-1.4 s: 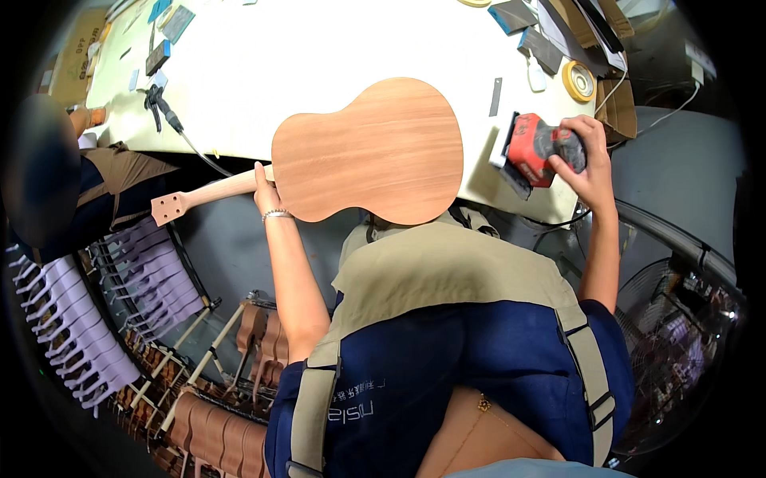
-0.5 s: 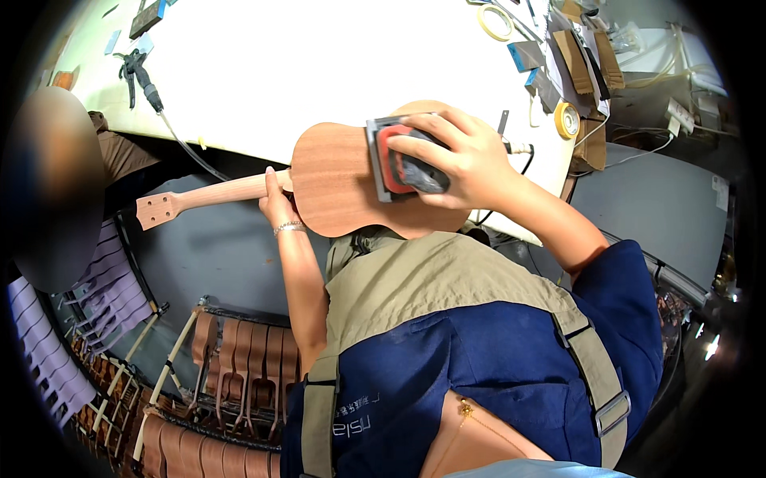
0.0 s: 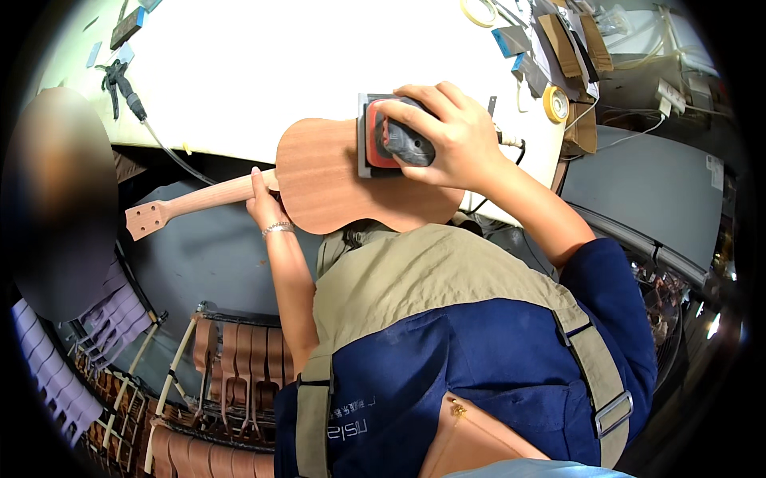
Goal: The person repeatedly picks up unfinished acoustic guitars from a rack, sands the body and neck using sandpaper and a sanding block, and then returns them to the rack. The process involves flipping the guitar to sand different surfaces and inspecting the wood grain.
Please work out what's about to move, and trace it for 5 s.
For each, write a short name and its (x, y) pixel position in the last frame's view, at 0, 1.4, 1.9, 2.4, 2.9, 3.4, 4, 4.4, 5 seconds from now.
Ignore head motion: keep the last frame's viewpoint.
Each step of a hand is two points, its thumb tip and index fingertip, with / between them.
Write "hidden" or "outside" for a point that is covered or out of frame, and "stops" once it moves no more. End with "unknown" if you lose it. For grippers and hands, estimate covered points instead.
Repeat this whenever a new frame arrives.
red and black power sander: (395, 135) (564, 162) (532, 149) (547, 146) (550, 153) (550, 153) (550, 153) hidden hidden
unfinished small wooden guitar: (337, 174) (317, 161) (296, 137) (308, 145) (333, 173) (345, 167) (298, 174) (289, 331) (256, 354)
left hand: (255, 170)/(268, 176) (230, 179)/(249, 179) (191, 194)/(198, 169) (202, 205)/(211, 170) (279, 276)/(220, 235) (328, 279)/(247, 241) (274, 426)/(169, 359) (275, 447)/(250, 443) (266, 356)/(251, 353)
right hand: (420, 161)/(395, 116) (584, 175)/(589, 171) (556, 154)/(551, 146) (569, 149)/(574, 139) (432, 166)/(422, 141) (457, 129)/(427, 119) (428, 109)/(390, 126) (376, 141)/(347, 180) (264, 414)/(242, 404)

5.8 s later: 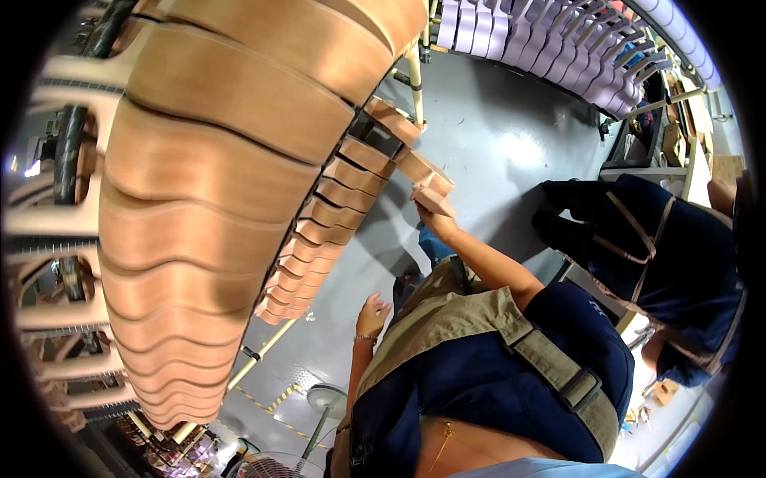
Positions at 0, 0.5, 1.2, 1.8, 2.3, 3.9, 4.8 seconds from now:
unfinished small wooden guitar: (424, 177) (403, 145) (393, 137) (384, 130) stops
unfinished small wooden guitar: hidden hidden hidden (366, 137) (377, 151) (525, 466) (531, 461)
left hand: (390, 306)/(377, 293) (395, 300)/(385, 292) (381, 295)/(372, 288) (327, 139)/(327, 141) (364, 147)/(356, 148) (531, 476)/(545, 464) (566, 464)/(574, 448)
right hand: (419, 204)/(415, 197) (366, 151)/(361, 137) (345, 134)/(348, 112) (398, 201)/(398, 180) (491, 268)/(498, 262) (500, 473)/(515, 457) (520, 472)/(521, 453)

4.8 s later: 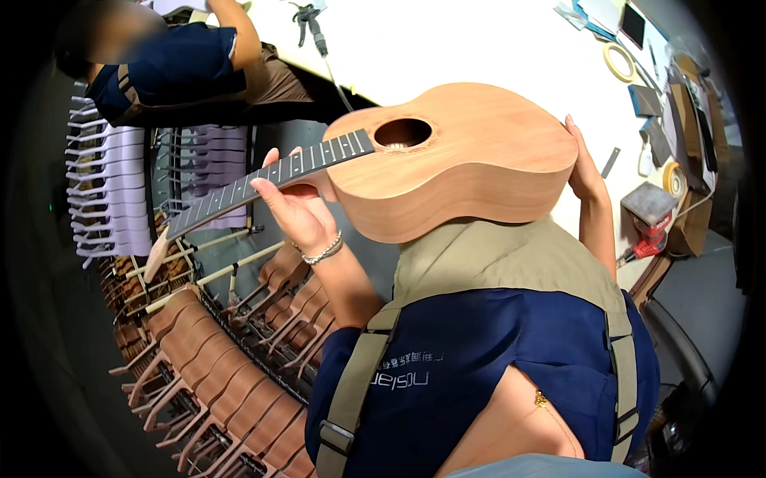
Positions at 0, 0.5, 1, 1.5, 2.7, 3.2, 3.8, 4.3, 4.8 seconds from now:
unfinished small wooden guitar: (413, 161) (411, 119) (409, 136) (406, 136) (408, 170) (418, 153) (407, 168) (419, 153) (407, 125)
left hand: (248, 189)/(274, 153) (261, 191)/(226, 158) (349, 156)/(258, 153) (299, 179)/(257, 160) (334, 172)/(346, 157) (356, 175)/(367, 161) (295, 164)/(284, 156) (301, 172)/(300, 124) (307, 163)/(305, 126)
right hand: (569, 117)/(537, 122) (546, 143)/(540, 116) (543, 124)/(544, 97) (533, 145)/(532, 130) (484, 195)/(497, 95) (514, 172)/(491, 111) (506, 160)/(523, 93) (534, 145)/(540, 76) (539, 107)/(548, 76)

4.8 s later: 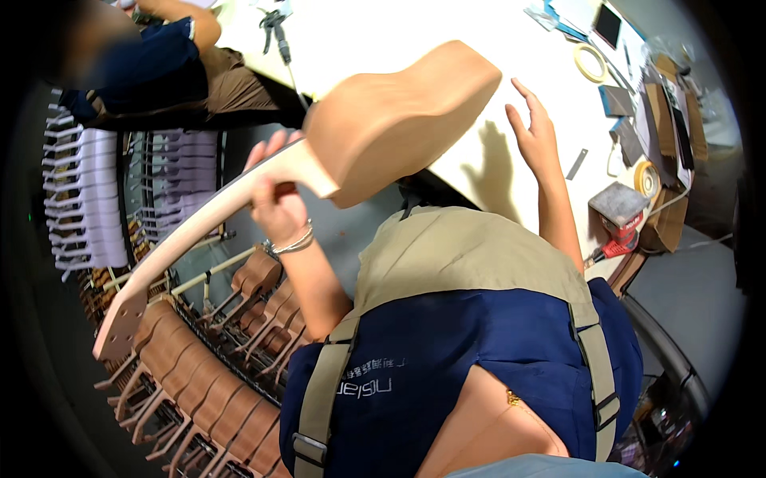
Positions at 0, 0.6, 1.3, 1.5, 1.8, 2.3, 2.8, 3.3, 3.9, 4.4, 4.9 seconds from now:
unfinished small wooden guitar: (359, 137) (361, 142) (389, 167) (393, 166) (398, 168) (386, 157) (337, 219) (269, 331) (265, 313) (249, 297) hidden
left hand: (261, 181)/(260, 142) (255, 196)/(264, 179) (276, 218)/(266, 172) (284, 216)/(272, 170) (289, 214)/(281, 178) (238, 218)/(232, 166) (232, 309)/(208, 262) (245, 316)/(240, 315) (305, 308)/(299, 306) (309, 307)/(316, 308) (309, 299)/(321, 301)
right hand: (498, 113)/(510, 80) (505, 127)/(470, 117) (477, 153)/(478, 133) (484, 144)/(479, 132) (494, 139)/(484, 130) (514, 122)/(492, 116) (453, 138)/(432, 155) (321, 221)/(320, 217) (249, 301)/(245, 300) (239, 289)/(237, 290) (239, 299)/(237, 300)

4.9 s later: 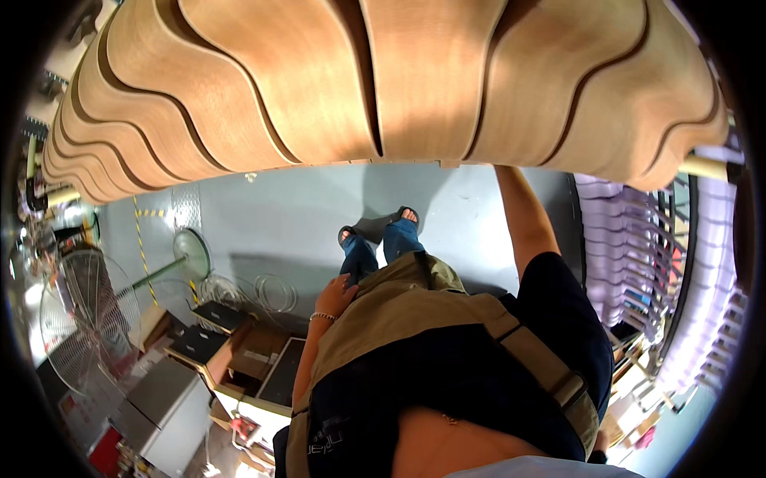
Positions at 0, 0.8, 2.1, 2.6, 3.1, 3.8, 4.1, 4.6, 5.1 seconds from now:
unfinished small wooden guitar: hidden hidden (372, 355) (340, 442) (332, 458) (348, 461) (345, 452) (330, 446) (326, 455)
left hand: (356, 288)/(348, 276) (362, 304)/(355, 298) (379, 383)/(387, 375) (367, 469)/(370, 463) outside (401, 477)/(400, 473) outside outside outside/(377, 477)
right hand: (487, 130)/(491, 122) (443, 113)/(445, 109) (347, 439)/(392, 446) (316, 447)/(329, 433) (295, 450)/(311, 444) (303, 468)/(317, 454) (304, 459)/(313, 445) (297, 449)/(307, 438) (281, 461)/(294, 453)

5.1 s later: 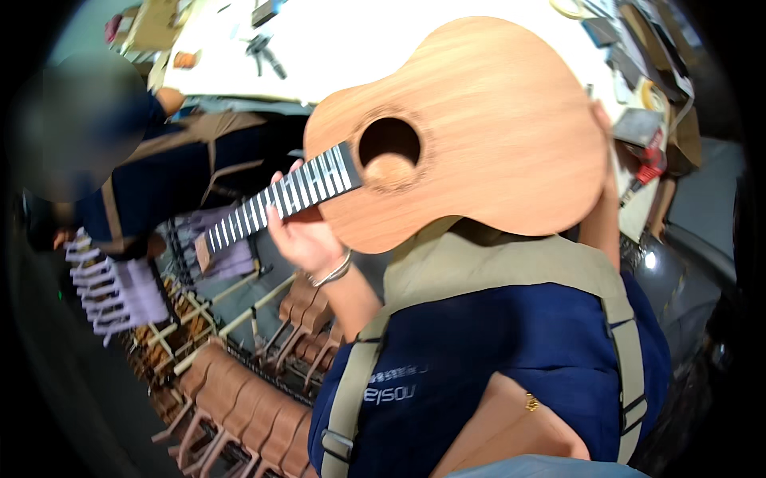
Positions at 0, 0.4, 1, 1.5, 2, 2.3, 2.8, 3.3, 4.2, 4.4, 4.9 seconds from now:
unfinished small wooden guitar: (425, 149) (406, 108) (468, 63) (469, 68) stops
thin flat metal scraper blade: (583, 97) (583, 97) (557, 90) (469, 109) stops
left hand: (267, 210)/(277, 175) (305, 187)/(322, 170) (440, 149)/(448, 148) (472, 117)/(429, 65) (474, 113)/(431, 65) (474, 112)/(432, 65) (472, 117)/(434, 64) stops
right hand: (585, 97)/(551, 92) (554, 113)/(557, 115) (560, 107)/(564, 105) (493, 128)/(489, 116) stops

